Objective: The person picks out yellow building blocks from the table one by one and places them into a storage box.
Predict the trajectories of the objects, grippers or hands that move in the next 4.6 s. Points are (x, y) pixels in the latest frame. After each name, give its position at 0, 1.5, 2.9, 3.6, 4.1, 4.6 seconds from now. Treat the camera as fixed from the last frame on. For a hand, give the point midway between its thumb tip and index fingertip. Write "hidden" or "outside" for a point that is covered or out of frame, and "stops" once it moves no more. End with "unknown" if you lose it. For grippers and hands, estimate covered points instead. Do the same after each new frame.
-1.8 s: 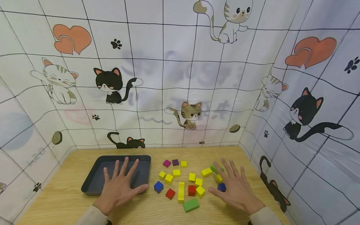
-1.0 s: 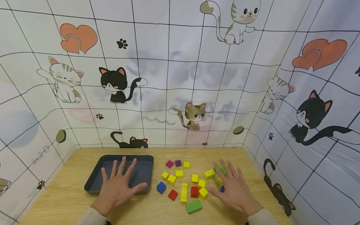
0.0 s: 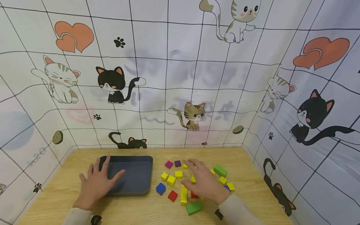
small yellow cube: (164, 176) (164, 176) (159, 172) (129, 176) (112, 186) (116, 189)
left hand: (118, 163) (95, 170) stops
right hand: (184, 171) (165, 176) (158, 174) (129, 180) (112, 190) (118, 188)

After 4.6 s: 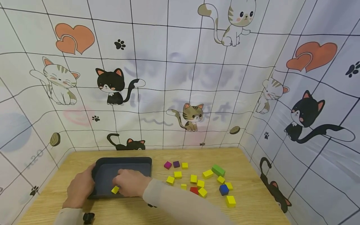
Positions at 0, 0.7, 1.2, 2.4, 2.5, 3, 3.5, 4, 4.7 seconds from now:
small yellow cube: (184, 166) (184, 166) (184, 166) (184, 165) (184, 165) (185, 164) (179, 161) (161, 163) (134, 177)
right hand: (118, 189) (155, 173) (179, 166) (186, 167) (185, 167) (185, 166) (179, 163) (162, 164) (136, 178)

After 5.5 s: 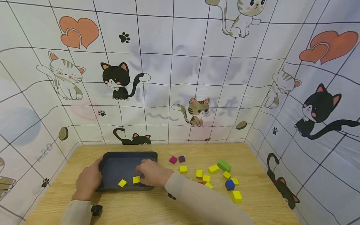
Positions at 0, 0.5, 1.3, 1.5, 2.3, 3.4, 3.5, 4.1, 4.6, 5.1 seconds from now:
yellow cube: (176, 176) (176, 176) (176, 176) (176, 176) (175, 176) (172, 167) (170, 166) (154, 165) (133, 171) (111, 181)
right hand: (141, 177) (155, 171) (176, 176) (175, 179) (174, 180) (172, 170) (170, 169) (155, 169) (133, 174) (112, 182)

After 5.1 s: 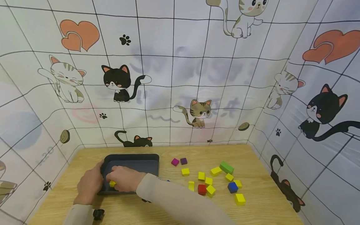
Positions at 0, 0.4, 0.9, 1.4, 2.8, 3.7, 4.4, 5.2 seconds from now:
short yellow block: (185, 172) (185, 172) (185, 172) hidden (184, 172) (182, 172) (169, 171) (150, 182)
right hand: (114, 185) (116, 185) (134, 180) (164, 168) (184, 175) (182, 175) (168, 174) (149, 184)

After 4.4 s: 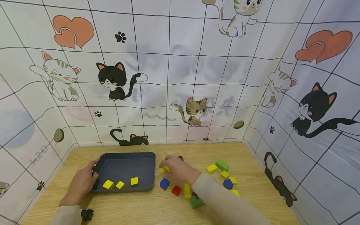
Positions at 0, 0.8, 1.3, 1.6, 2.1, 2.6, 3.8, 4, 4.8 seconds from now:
short yellow block: (165, 169) (147, 180) (145, 183) stops
right hand: (164, 172) (145, 182) (144, 183) (144, 183) (153, 177) (173, 173) (209, 171) stops

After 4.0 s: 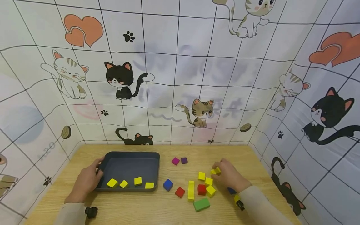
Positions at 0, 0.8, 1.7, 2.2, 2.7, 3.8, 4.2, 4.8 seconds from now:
medium yellow rectangular block: (215, 171) (213, 169) (187, 165) (163, 170) (153, 173) (146, 174) stops
right hand: (214, 174) (212, 172) (186, 168) (163, 171) (154, 174) (173, 172) (184, 180) (190, 192)

